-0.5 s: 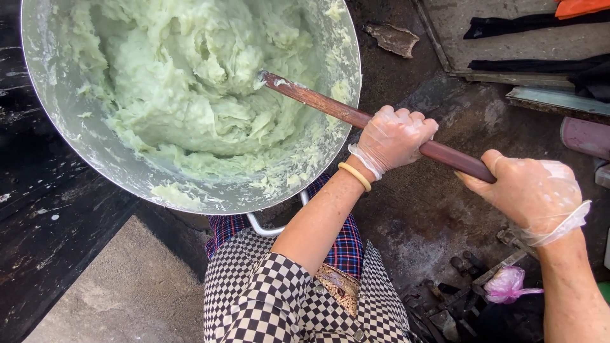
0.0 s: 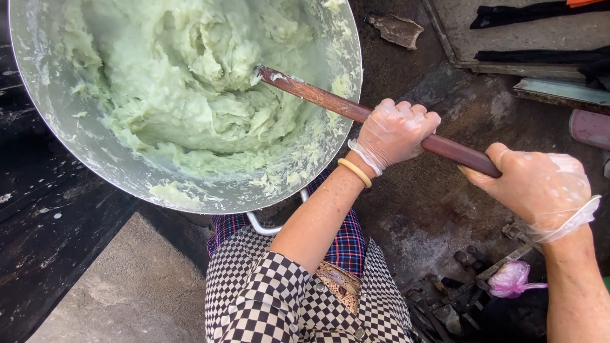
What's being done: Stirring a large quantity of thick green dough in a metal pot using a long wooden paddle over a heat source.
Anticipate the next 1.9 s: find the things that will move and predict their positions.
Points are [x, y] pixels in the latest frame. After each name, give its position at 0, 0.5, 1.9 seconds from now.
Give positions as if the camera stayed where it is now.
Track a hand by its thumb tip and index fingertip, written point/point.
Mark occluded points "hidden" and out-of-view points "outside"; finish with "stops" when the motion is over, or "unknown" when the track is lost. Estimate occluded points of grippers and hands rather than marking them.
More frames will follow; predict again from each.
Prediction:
thick green dough: [193, 78] [192, 75] [199, 61]
left hand: [421, 124]/[421, 127] [419, 120]/[418, 123] [413, 106]/[414, 120]
right hand: [465, 171]/[506, 175] [464, 165]/[504, 166] [455, 146]/[491, 148]

